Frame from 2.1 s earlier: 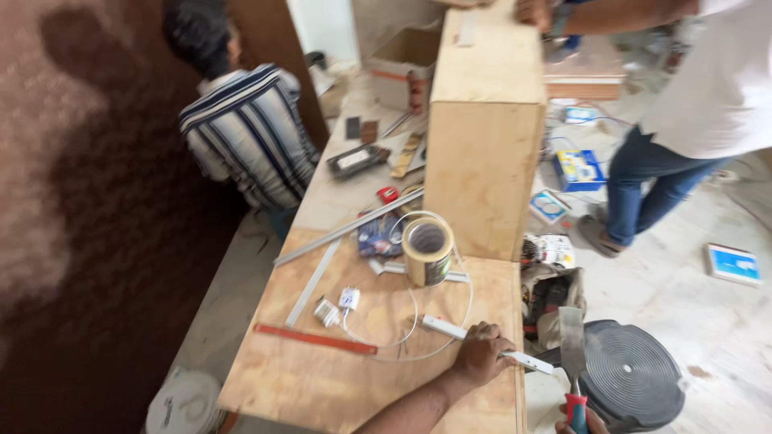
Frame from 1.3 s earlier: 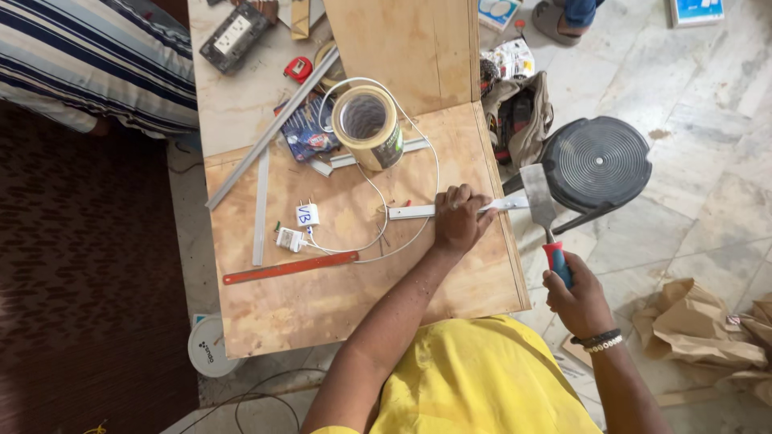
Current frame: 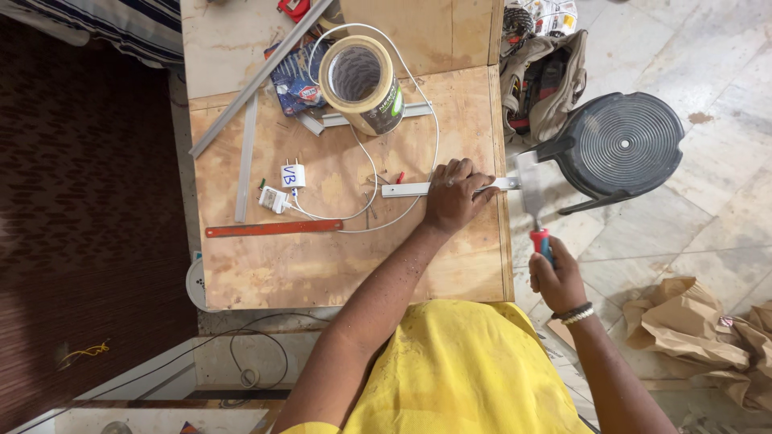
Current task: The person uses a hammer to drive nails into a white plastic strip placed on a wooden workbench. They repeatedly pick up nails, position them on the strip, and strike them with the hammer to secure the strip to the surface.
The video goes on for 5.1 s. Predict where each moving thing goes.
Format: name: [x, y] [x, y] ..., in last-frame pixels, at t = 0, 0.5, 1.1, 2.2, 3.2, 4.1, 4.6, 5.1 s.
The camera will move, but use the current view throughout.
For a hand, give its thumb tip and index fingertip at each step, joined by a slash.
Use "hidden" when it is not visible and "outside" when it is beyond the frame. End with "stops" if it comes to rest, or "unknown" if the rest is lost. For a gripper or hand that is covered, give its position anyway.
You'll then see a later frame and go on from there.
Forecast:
chisel with red and blue handle: [537, 225] [558, 235] [562, 197] [541, 195] [548, 190] [531, 194] [537, 197] [543, 197]
white strip with holes: [456, 187] [460, 186] [474, 185] [470, 184] stops
left hand: [497, 192]/[490, 182] [499, 189]/[490, 179] [511, 175]/[498, 168] [510, 171]/[496, 166] [507, 170]/[491, 165] stops
right hand: [541, 254]/[538, 238] [565, 259]/[535, 256] [575, 209]/[550, 200] [564, 197]/[533, 197] [538, 210]/[561, 182] [528, 210]/[538, 185] [545, 209]/[531, 185] [542, 211]/[536, 187]

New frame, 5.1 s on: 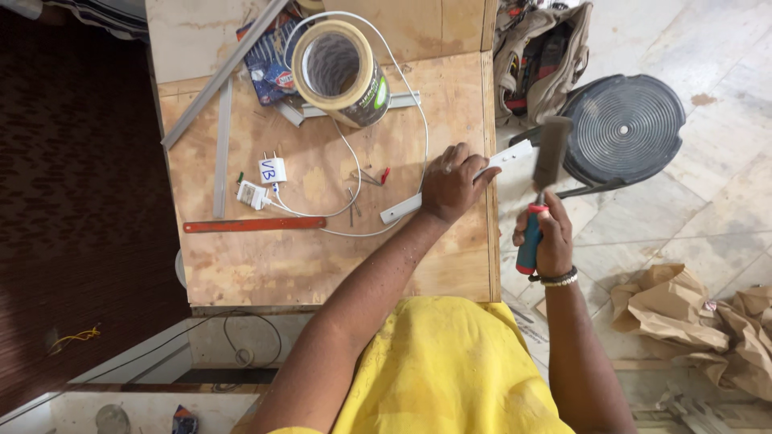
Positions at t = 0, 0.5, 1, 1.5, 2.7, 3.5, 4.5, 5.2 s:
chisel with red and blue handle: [540, 198] [549, 192] [527, 195] [538, 199] [549, 188] [538, 189] [468, 225] [415, 267]
white strip with holes: [457, 182] [461, 176] [457, 179] [458, 177] [457, 175] [458, 175] [439, 201] [443, 245]
left hand: [501, 170]/[483, 165] [501, 169]/[482, 164] [501, 168]/[482, 163] [500, 167]/[481, 162] [499, 163]/[479, 160] [500, 163]/[480, 159] [428, 175]/[451, 183] [441, 255]/[444, 236]
right hand: [538, 213]/[534, 186] [541, 206]/[532, 191] [530, 206]/[521, 193] [529, 205]/[517, 190] [536, 201]/[527, 184] [530, 198]/[522, 190] [464, 247]/[477, 214] [495, 257]/[473, 259]

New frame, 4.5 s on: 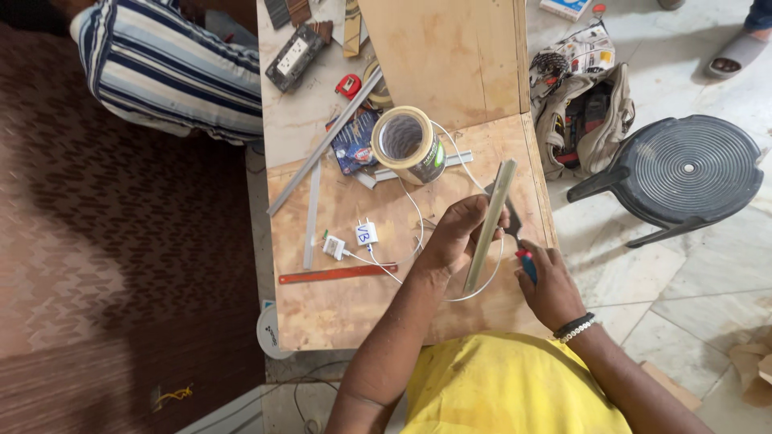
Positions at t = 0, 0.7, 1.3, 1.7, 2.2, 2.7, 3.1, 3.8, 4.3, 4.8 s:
chisel with red and blue handle: [519, 245] [478, 257] stops
white strip with holes: [490, 224] [498, 254] [472, 261] [474, 255] [468, 260] [474, 263] [488, 250] [487, 243] [489, 249] [486, 250]
left hand: [478, 202]/[498, 210] [498, 262]/[498, 248] [496, 286]/[496, 263] [516, 298]/[523, 276] [514, 311]/[526, 292] [518, 300]/[525, 277] [528, 293]/[534, 273] [520, 293]/[524, 275] [532, 281]/[534, 260] [529, 284]/[533, 262]
right hand: [518, 273]/[526, 242] [546, 257]/[527, 264] [555, 271]/[541, 281] [564, 263]/[537, 264] [543, 269]/[528, 268] [554, 267]/[535, 265] [570, 245]/[531, 237] [551, 243]/[541, 237] [561, 240]/[550, 233] [558, 242]/[540, 246]

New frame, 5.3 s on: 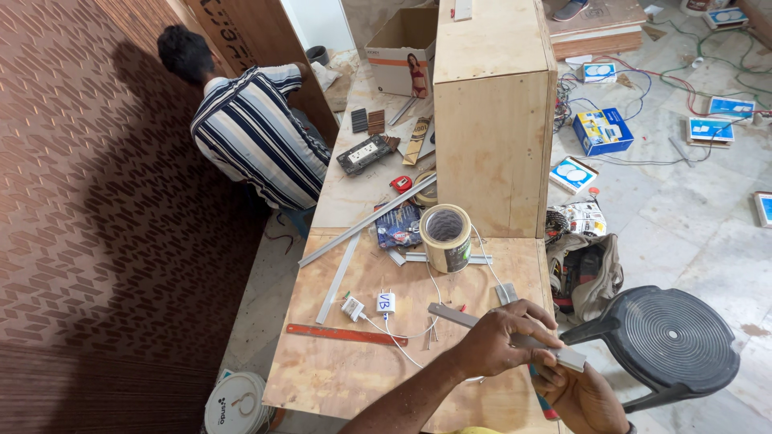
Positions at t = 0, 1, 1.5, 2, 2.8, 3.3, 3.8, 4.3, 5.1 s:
chisel with red and blue handle: [527, 362] [527, 362] [527, 362] [527, 362] [527, 362] [527, 362] [527, 362] [529, 341] [572, 347]
white strip with holes: [505, 334] [502, 327] [502, 345] [504, 350] [503, 344] [519, 352] [516, 341] [494, 323] [522, 359]
white VB charger with cable: [385, 303] [385, 303] [385, 303] [385, 303] [385, 303] [385, 303] [385, 303] [385, 303] [407, 303]
left hand: [551, 365]/[555, 350] [546, 366]/[554, 351] [546, 356]/[553, 342] [545, 356]/[552, 338] [542, 350]/[551, 339] [545, 358]/[557, 337] [527, 339]/[533, 325] [508, 325]/[505, 307] [537, 371]/[537, 362]
right hand: [576, 357]/[552, 353] [578, 364]/[548, 358] [571, 354]/[559, 359] [569, 351]/[568, 361] [574, 352]/[561, 356] [585, 351]/[583, 364] [555, 364]/[556, 358] [551, 389]/[560, 364] [581, 392]/[576, 380]

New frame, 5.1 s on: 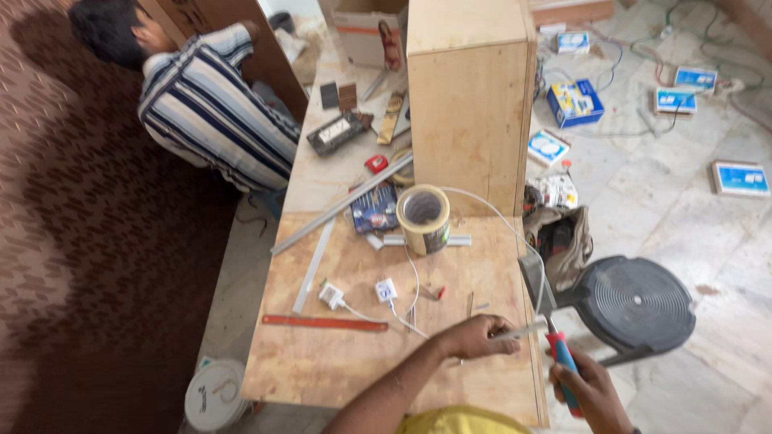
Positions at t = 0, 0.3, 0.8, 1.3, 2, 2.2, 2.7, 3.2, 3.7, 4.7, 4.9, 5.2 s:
chisel with red and blue handle: [551, 328] [542, 319] [520, 336] [543, 340] [584, 345] [589, 350] [594, 323] [589, 304] [584, 300] [572, 291] [582, 289] [588, 288]
white strip with holes: [501, 338] [461, 308] [319, 206] [288, 230] [471, 329] [476, 324] [505, 332] [503, 326] stops
white VB charger with cable: [386, 291] [389, 290] [374, 270] [373, 253] [368, 263] stops
left hand: [516, 349]/[515, 339] [469, 316]/[470, 314] [320, 175]/[327, 183] [324, 224]/[271, 217] [508, 327]/[505, 301] [517, 323]/[512, 300] [534, 320]/[522, 311] [533, 317]/[522, 307] [529, 317]/[521, 305] [527, 313]/[522, 311] stops
right hand: [556, 365]/[551, 354] [552, 363]/[560, 343] [542, 377]/[548, 360] [556, 382]/[553, 364] [588, 370]/[572, 363] [588, 372]/[569, 368] [573, 352]/[561, 351] [563, 346]/[549, 344] [565, 344]/[551, 340] [554, 345]/[547, 336] [556, 340]/[549, 331] [574, 340]/[550, 342]

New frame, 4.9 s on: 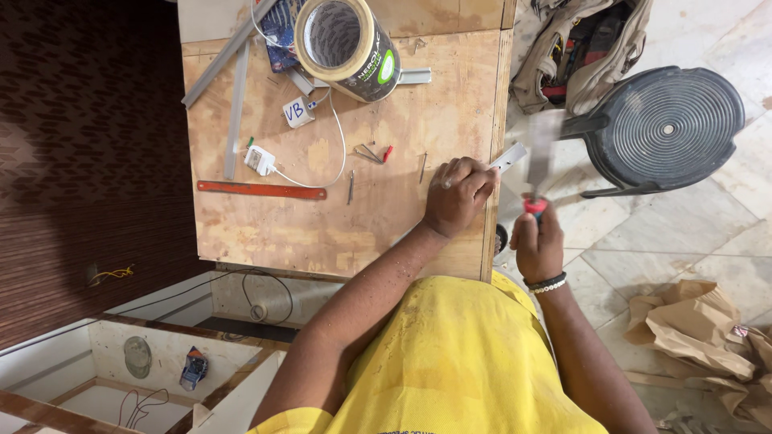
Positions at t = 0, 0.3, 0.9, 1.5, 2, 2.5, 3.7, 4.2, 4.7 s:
chisel with red and blue handle: [537, 195] [545, 200] [527, 203] [520, 206] [529, 199] [522, 199] [531, 206] [521, 204] [528, 210]
right hand: [524, 212]/[521, 198] [544, 215]/[517, 212] [540, 213]/[515, 204] [528, 198]/[509, 205] [531, 190]/[517, 208] [526, 194]/[514, 205] [522, 204]/[517, 200] [513, 202]/[510, 197] [518, 208]/[513, 201]

